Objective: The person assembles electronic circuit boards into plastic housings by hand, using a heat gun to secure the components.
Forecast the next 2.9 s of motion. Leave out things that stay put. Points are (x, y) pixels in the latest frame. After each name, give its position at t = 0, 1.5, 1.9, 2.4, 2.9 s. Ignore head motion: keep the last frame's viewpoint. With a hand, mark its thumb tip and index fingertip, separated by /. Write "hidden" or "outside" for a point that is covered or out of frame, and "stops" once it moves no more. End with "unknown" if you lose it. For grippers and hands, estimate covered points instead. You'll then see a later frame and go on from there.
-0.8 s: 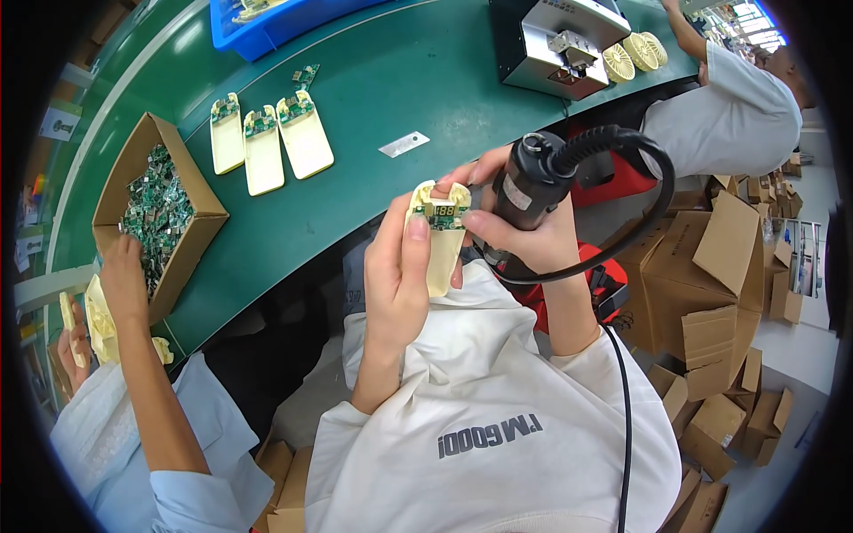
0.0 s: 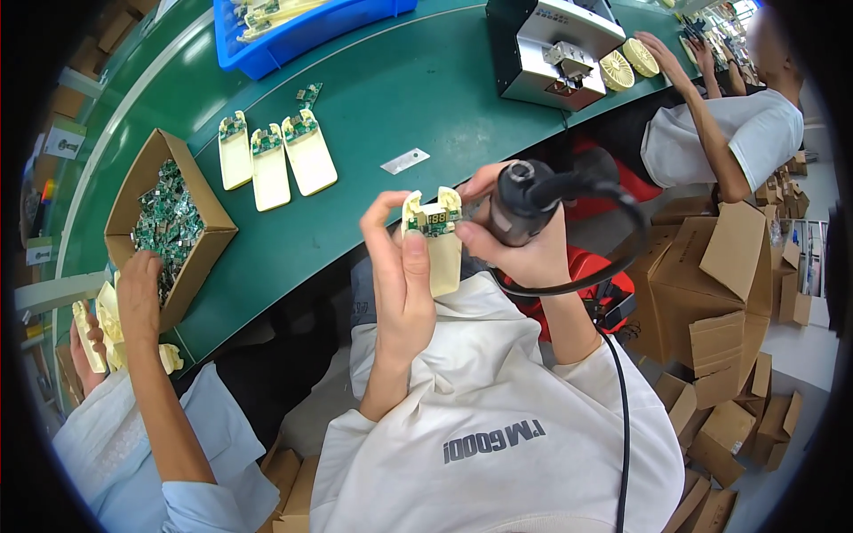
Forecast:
cream plastic housing with green circuit board: (436, 240) (422, 196) (413, 136) (419, 204) (443, 192)
black corded electric screwdriver: (517, 207) (726, 97) (680, 35) (670, 28) (667, 30)
left hand: (414, 229)/(425, 200) (408, 181)/(400, 154) (403, 128)/(391, 105) (406, 188)/(397, 163) (428, 177)/(415, 155)
right hand: (460, 228)/(470, 191) (702, 53)/(717, 48) outside outside (649, 1)/outside

